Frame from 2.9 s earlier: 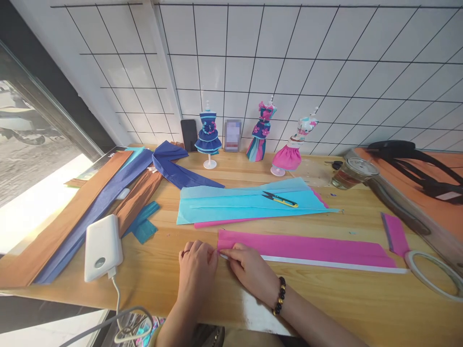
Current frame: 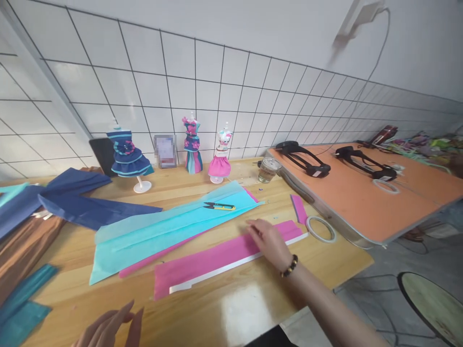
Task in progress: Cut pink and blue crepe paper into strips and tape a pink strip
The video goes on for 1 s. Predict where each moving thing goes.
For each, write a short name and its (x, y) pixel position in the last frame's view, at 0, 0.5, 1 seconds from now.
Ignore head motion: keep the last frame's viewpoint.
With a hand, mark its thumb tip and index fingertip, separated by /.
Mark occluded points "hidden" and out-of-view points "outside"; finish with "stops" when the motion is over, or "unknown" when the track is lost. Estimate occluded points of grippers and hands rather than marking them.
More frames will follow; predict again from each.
thin light-blue stick: (255, 204) (247, 206) (242, 217)
right hand: (250, 228)/(243, 225) (242, 208)/(241, 210) (252, 217)/(249, 218)

